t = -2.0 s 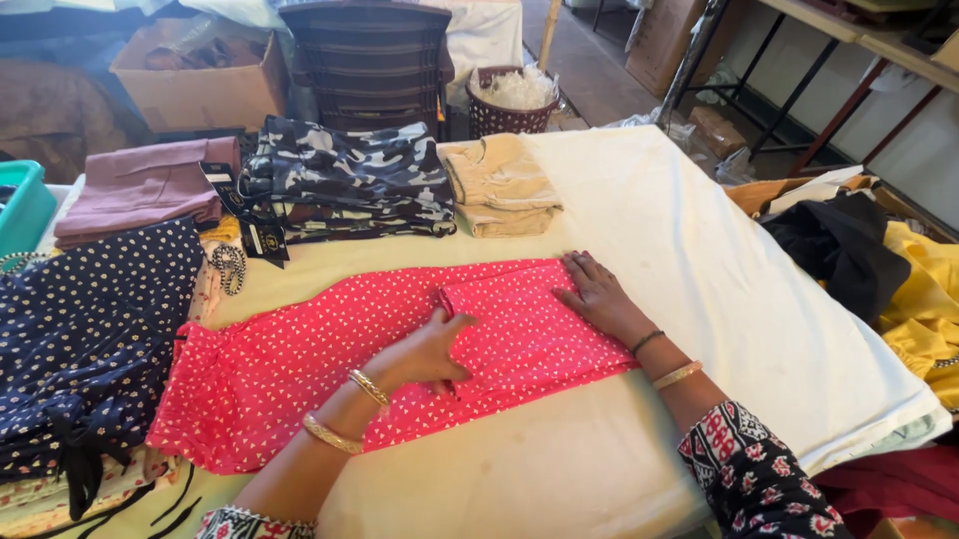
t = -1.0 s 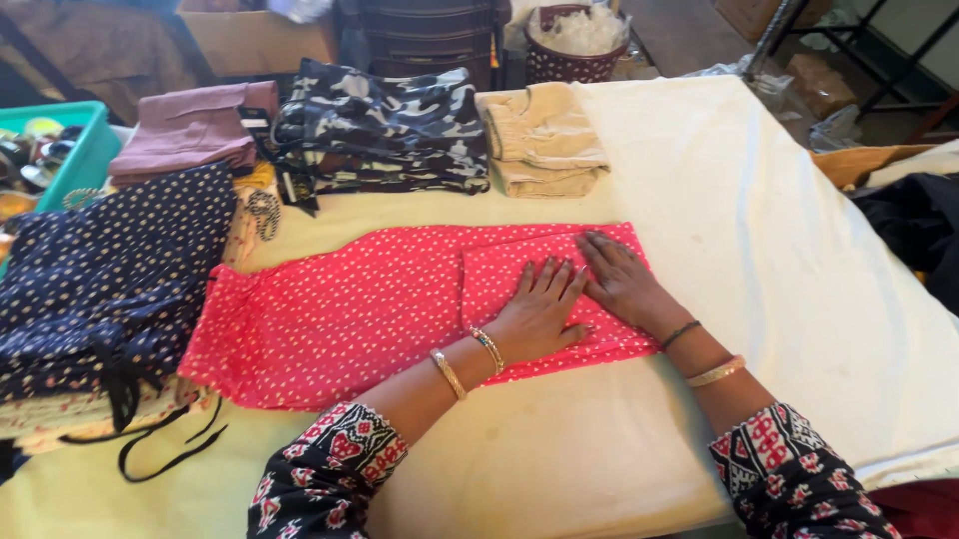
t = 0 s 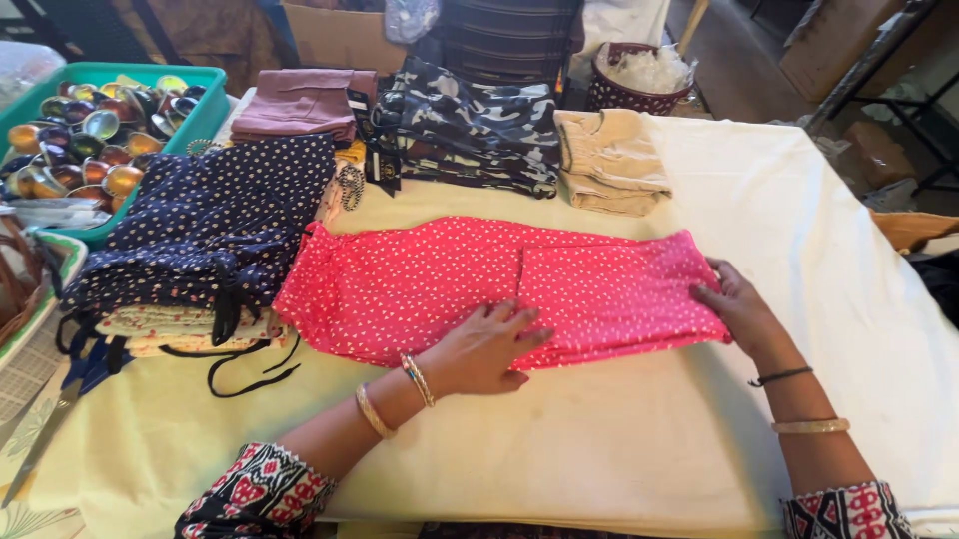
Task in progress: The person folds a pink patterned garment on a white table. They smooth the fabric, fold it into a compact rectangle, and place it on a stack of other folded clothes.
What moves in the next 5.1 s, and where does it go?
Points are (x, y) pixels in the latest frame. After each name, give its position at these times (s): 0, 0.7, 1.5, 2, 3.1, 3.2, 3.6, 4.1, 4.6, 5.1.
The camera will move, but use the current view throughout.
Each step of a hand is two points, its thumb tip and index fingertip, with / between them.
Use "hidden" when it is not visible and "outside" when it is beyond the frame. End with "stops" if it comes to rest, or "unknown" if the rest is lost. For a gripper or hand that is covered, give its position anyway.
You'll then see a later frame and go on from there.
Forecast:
pink polka-dot garment: (494, 290) (620, 317) (545, 318) (542, 308) (536, 306) (538, 307) (539, 316) (550, 318) (544, 318) (541, 319)
left hand: (522, 374)/(547, 323) (619, 450)/(649, 381) (477, 220)/(512, 234) (474, 280)/(502, 232) (513, 351)/(525, 296) (518, 354)/(526, 301) (518, 360)/(524, 305) (555, 303)/(549, 257) (519, 296)/(497, 244) (495, 345)/(480, 283)
right hand: (691, 286)/(692, 264) (836, 290)/(830, 260) (556, 251)/(529, 214) (635, 288)/(617, 246) (612, 382)/(634, 384) (596, 325)/(605, 323) (563, 286)/(563, 246) (566, 307)/(578, 260) (552, 326)/(565, 267) (554, 323)/(567, 266)

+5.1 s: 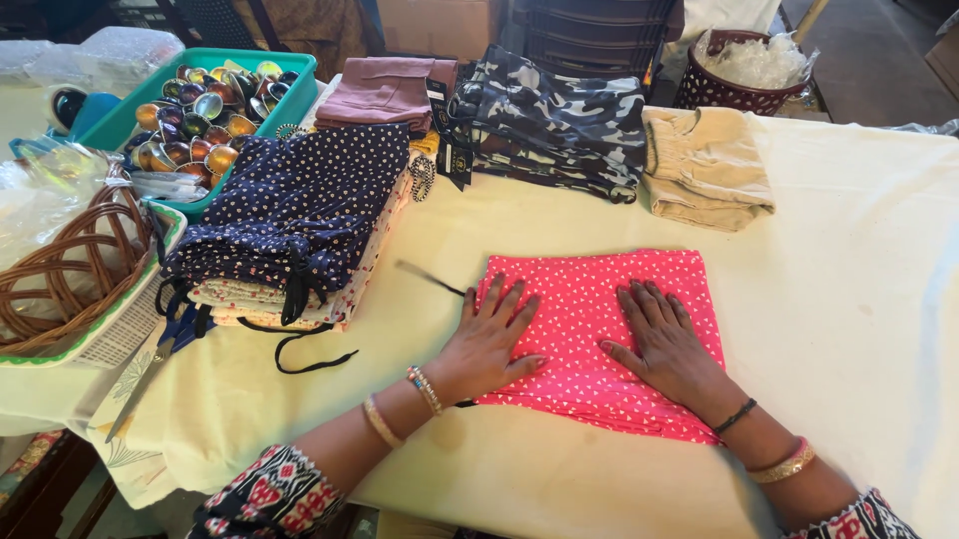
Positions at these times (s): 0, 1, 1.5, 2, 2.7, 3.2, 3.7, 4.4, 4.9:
pink polka-dot garment: (593, 341) (604, 342) (606, 339) (641, 313) (602, 349) (604, 342) (599, 346) (577, 346) (570, 337)
left hand: (541, 363)/(532, 297) (509, 399)/(556, 372) (512, 395)/(567, 396) (498, 298)/(513, 246) (579, 295)/(581, 270) (591, 333)/(574, 271) (529, 365)/(514, 302) (480, 260)/(495, 244) (474, 245)/(478, 243)
right hand: (607, 347)/(627, 287) (721, 339)/(693, 295) (710, 413)/(670, 356) (800, 333)/(794, 303) (667, 275)/(672, 271) (642, 300)/(658, 258) (667, 300)/(702, 261) (560, 323)/(547, 293) (529, 283)/(551, 287)

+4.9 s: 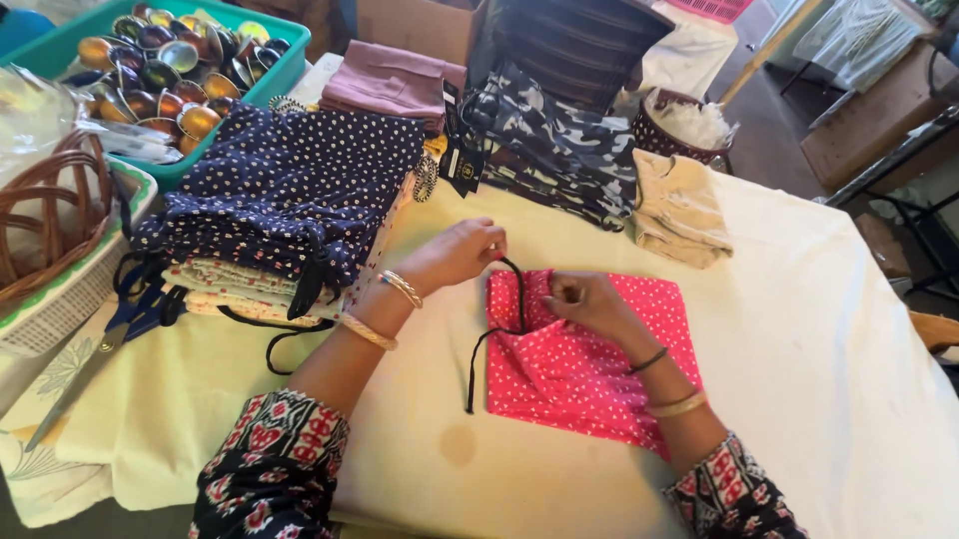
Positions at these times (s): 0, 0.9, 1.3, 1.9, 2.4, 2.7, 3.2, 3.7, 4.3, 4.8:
pink polka-dot garment: (587, 356) (591, 362) (597, 343) (603, 353) (608, 353) (604, 352) (603, 356) (596, 352) (596, 340) (601, 336)
left hand: (493, 253)/(496, 252) (463, 336)/(466, 312) (464, 322)/(470, 296) (537, 354)/(533, 344) (523, 295)/(498, 271) (534, 297)/(505, 269) (499, 351)/(510, 336) (472, 349)/(477, 335) (474, 314)/(482, 305) (489, 283)/(495, 271)
right hand: (544, 298)/(567, 304) (515, 323)/(511, 312) (513, 327)/(496, 315) (535, 329)/(517, 287) (632, 291)/(625, 273) (679, 332)/(685, 309) (599, 340)/(585, 325) (501, 340)/(494, 320) (508, 289)/(494, 285) (492, 319)/(485, 311)

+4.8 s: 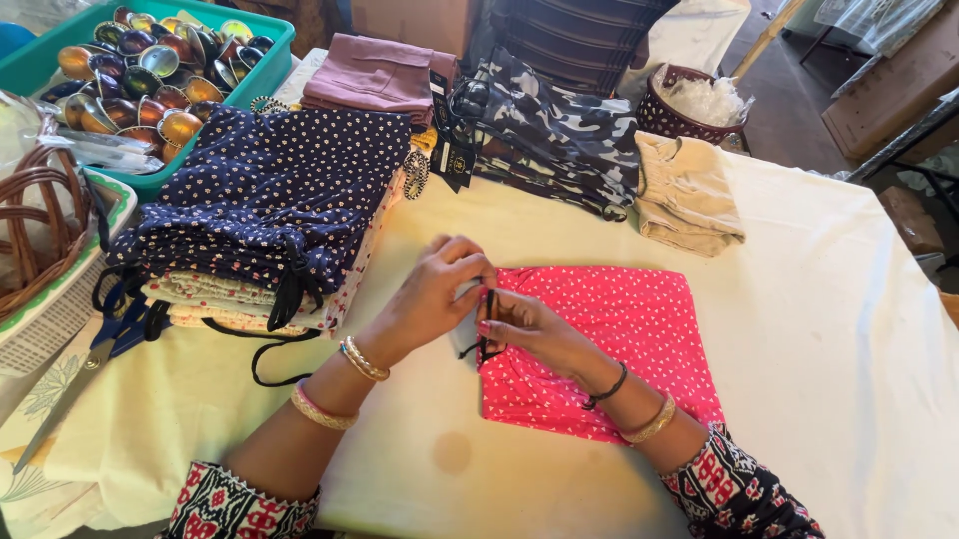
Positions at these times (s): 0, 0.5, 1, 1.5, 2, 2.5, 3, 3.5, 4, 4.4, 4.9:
pink polka-dot garment: (599, 344) (603, 346) (601, 347) (596, 353) (592, 349) (597, 355) (599, 357) (599, 337) (600, 338) (599, 322) (363, 125)
left hand: (481, 293)/(486, 281) (485, 341)/(473, 342) (483, 348)/(473, 348) (454, 332)/(462, 339) (490, 326)/(486, 299) (526, 354)/(501, 270) (525, 355)/(534, 280) (514, 343)/(519, 279) (503, 344)/(516, 276) (507, 340)/(515, 262) (317, 233)/(242, 150)
right hand: (487, 328)/(480, 321) (499, 310)/(507, 290) (498, 347)/(496, 334) (522, 374)/(514, 370) (575, 311)/(572, 295) (665, 301)/(678, 287) (673, 319)/(651, 272) (661, 300)/(658, 251) (664, 313)/(636, 272) (656, 293)/(637, 276) (468, 50)/(456, 50)

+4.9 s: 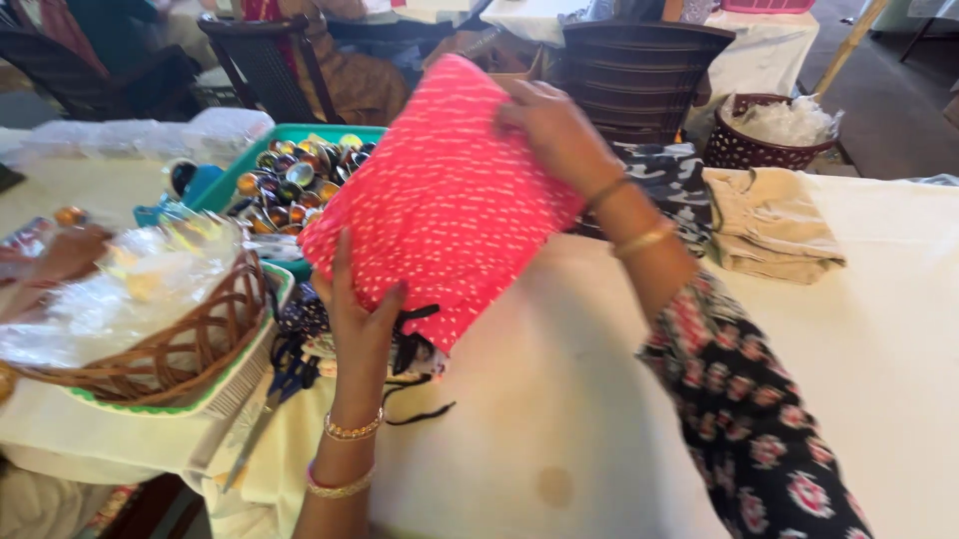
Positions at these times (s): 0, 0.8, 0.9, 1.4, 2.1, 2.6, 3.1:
pink polka-dot garment: (437, 202) (389, 253) stops
left hand: (405, 291)/(348, 233) (330, 305)/(297, 289) (349, 268)/(338, 254) (405, 277)/(362, 254) (408, 276)/(373, 258) (389, 269)/(369, 263) (441, 335)/(407, 291)
right hand: (512, 128)/(503, 129) (479, 218)/(483, 203) (470, 218)/(467, 206) (416, 251)/(422, 213) (492, 272)/(494, 236) (617, 374)/(607, 321) unknown

